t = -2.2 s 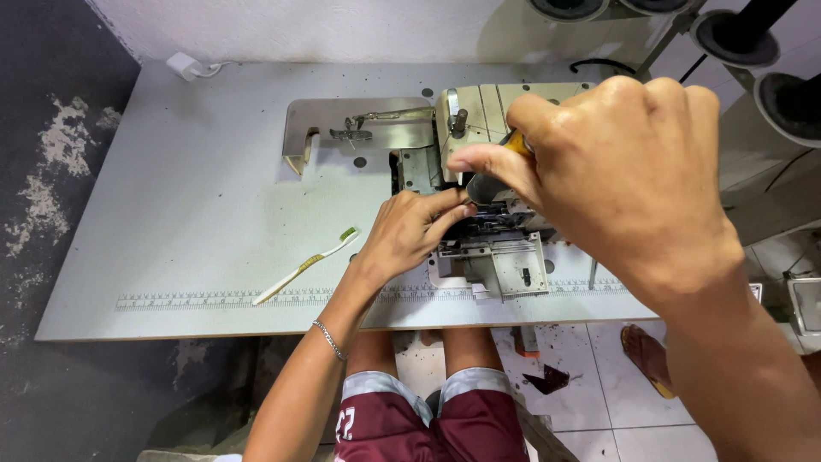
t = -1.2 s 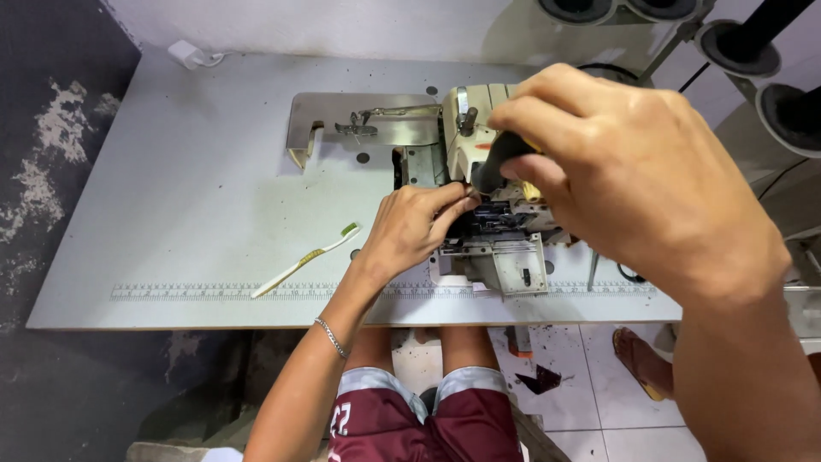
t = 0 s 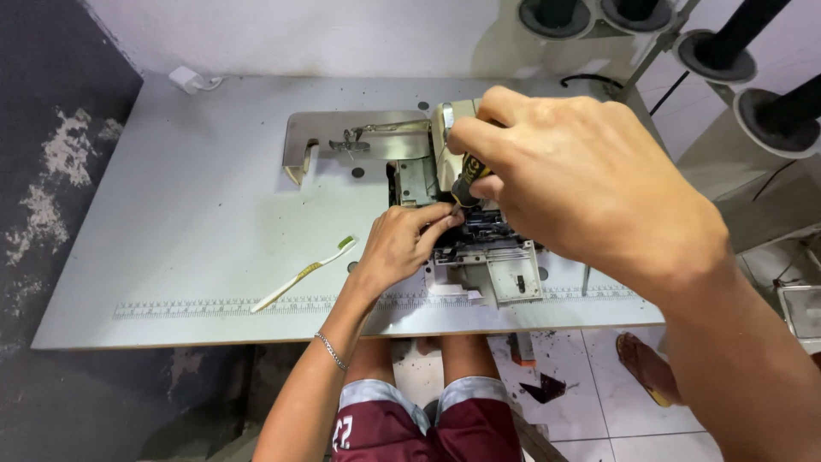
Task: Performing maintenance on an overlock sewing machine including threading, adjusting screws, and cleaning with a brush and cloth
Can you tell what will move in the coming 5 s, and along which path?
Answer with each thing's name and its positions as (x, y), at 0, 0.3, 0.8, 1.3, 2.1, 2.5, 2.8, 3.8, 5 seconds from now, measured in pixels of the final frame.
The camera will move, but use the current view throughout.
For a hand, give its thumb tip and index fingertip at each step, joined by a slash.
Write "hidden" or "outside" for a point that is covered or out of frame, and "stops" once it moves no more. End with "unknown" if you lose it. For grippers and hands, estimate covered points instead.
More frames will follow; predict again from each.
black and yellow screwdriver: (472, 173) (471, 185) (479, 173) (476, 179) (474, 172) (473, 171) (474, 173) (517, 178) (540, 172)
left hand: (452, 218)/(459, 220) (451, 220)/(457, 224) (451, 221)/(454, 227) (458, 216)/(460, 215) (410, 216)/(417, 208) (377, 304)/(360, 306) (342, 265)/(341, 273) (417, 207)/(428, 201) (437, 226)/(440, 224)
right hand: (474, 183)/(490, 147) (442, 154)/(510, 135) (469, 196)/(520, 153) (475, 192)/(503, 153) (463, 201)/(495, 148) (458, 188)/(498, 149) (459, 186)/(498, 152) (494, 198)/(537, 157) (520, 193)/(577, 143)

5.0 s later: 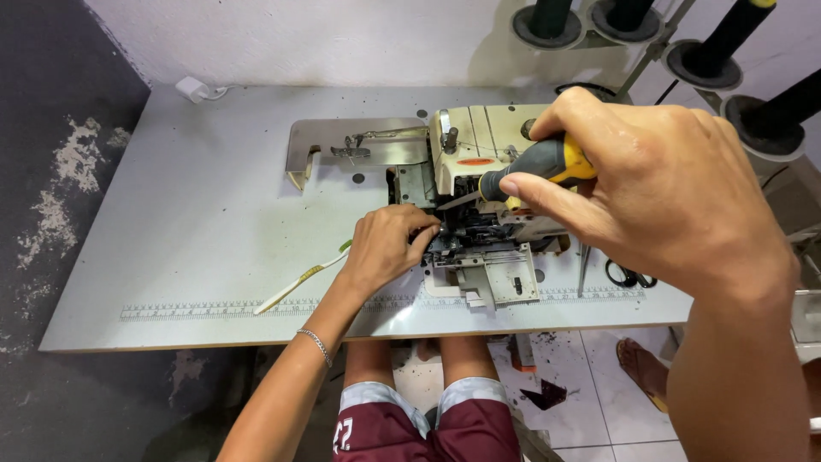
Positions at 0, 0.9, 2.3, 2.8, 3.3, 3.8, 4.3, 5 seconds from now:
black and yellow screwdriver: (529, 169) (471, 180) (462, 170) (466, 164) (457, 168) (448, 172) (455, 190) (456, 181)
left hand: (435, 227)/(437, 225) (416, 233)/(439, 215) (426, 227)/(438, 220) (443, 223)/(445, 218) stops
right hand: (511, 189)/(563, 142) (478, 199)/(467, 159) (463, 188)/(481, 145) (434, 179)/(479, 122) (433, 195)/(443, 154) (453, 175)/(485, 164) (421, 163)/(505, 160) (458, 188)/(489, 169)

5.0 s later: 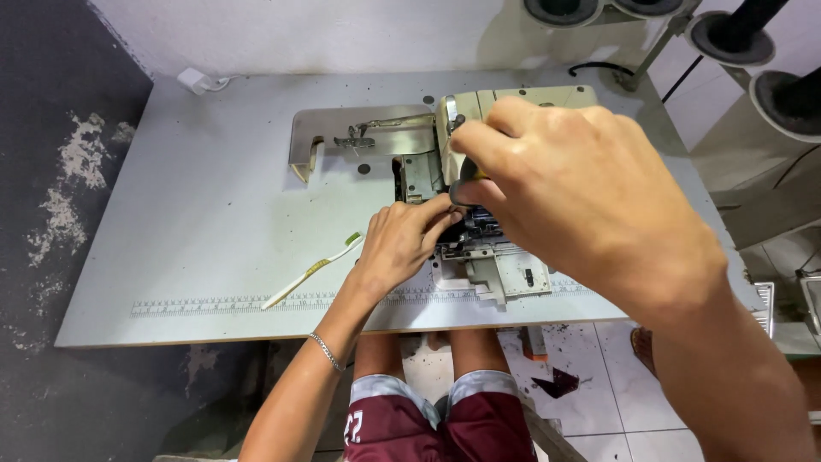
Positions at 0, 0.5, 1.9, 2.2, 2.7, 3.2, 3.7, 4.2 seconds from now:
black and yellow screwdriver: (466, 175) (469, 188) (481, 165) (474, 170) (474, 182) (468, 171) (466, 150) (433, 151)
left hand: (455, 215)/(453, 211) (455, 216)/(459, 213) (452, 215)/(459, 212) (451, 217)/(451, 219) (456, 214)/(460, 212) (450, 204)/(456, 217) (451, 204)/(460, 212) (444, 203)/(443, 223)
right hand: (467, 182)/(500, 161) (431, 155)/(515, 148) (464, 184)/(483, 152) (448, 191)/(452, 137) (460, 199)/(467, 146) (474, 201)/(457, 143) (443, 172)/(499, 139) (413, 166)/(464, 141)

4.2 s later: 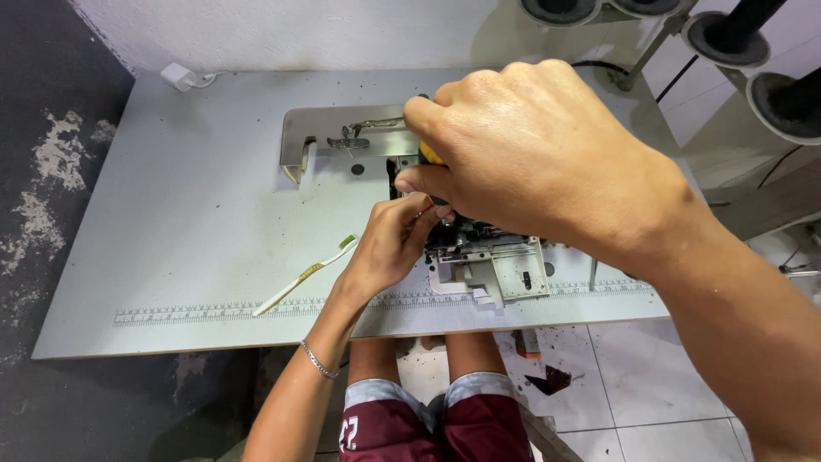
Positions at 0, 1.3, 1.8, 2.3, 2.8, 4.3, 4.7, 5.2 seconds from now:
black and yellow screwdriver: (432, 158) (458, 172) hidden hidden hidden hidden hidden hidden
left hand: (442, 209)/(440, 229) (446, 213)/(455, 219) (462, 225)/(471, 215) (452, 222)/(459, 215) (434, 222)/(409, 242) (447, 222)/(441, 234) (428, 235)/(420, 241) (429, 237)/(415, 245)
right hand: (412, 173)/(466, 148) (463, 189)/(484, 163) (517, 195)/(508, 203) (491, 180)/(484, 186) (472, 164)/(478, 200) (500, 188)/(505, 211) (505, 206)/(501, 244) (508, 208)/(501, 246)

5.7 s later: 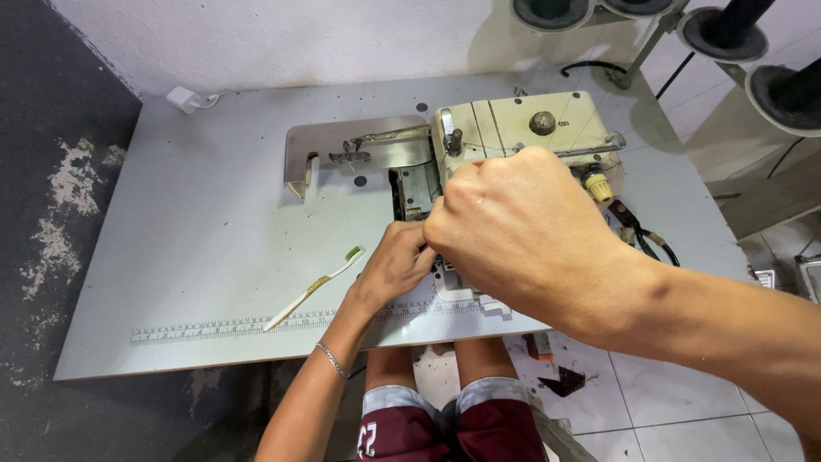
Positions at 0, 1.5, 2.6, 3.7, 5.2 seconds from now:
black and yellow screwdriver: hidden (489, 170) (489, 146) (539, 338) (671, 213)
left hand: (433, 243)/(420, 254) (459, 223)/(469, 227) (443, 247)/(425, 267) (441, 261)/(452, 247) (397, 295)/(390, 270)
right hand: (504, 217)/(496, 250) (434, 178)/(460, 147) (446, 182)/(461, 194) (489, 364)/(502, 302) (610, 246)/(619, 222)

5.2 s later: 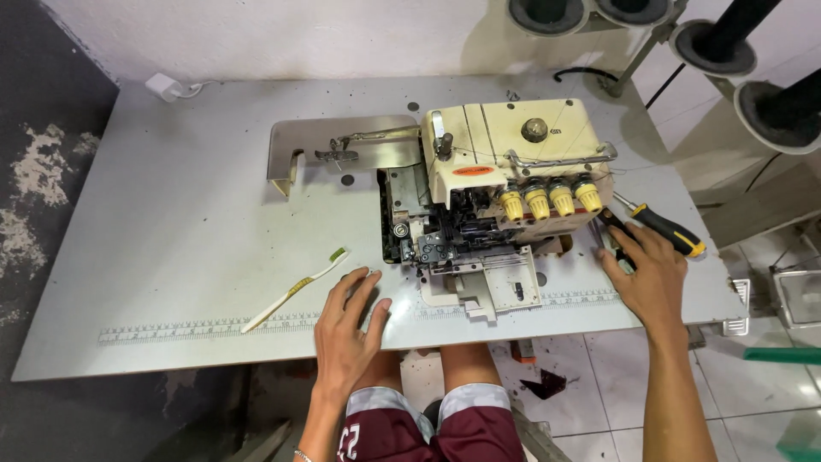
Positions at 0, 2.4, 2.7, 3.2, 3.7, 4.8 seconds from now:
hinged metal front cover of the sewing machine: (502, 285) (502, 285) (497, 289) (509, 254) (491, 246) (517, 248)
left hand: (385, 300)/(378, 275) (437, 265)/(433, 253) (393, 265)/(394, 256) (387, 270)/(385, 258) (377, 277)/(374, 267) (386, 274)/(383, 266)
right hand: (599, 257)/(610, 232) (642, 304)/(652, 289) (482, 329)/(480, 309) (504, 257)/(523, 260) (483, 225)/(503, 239) (535, 227)/(540, 233)

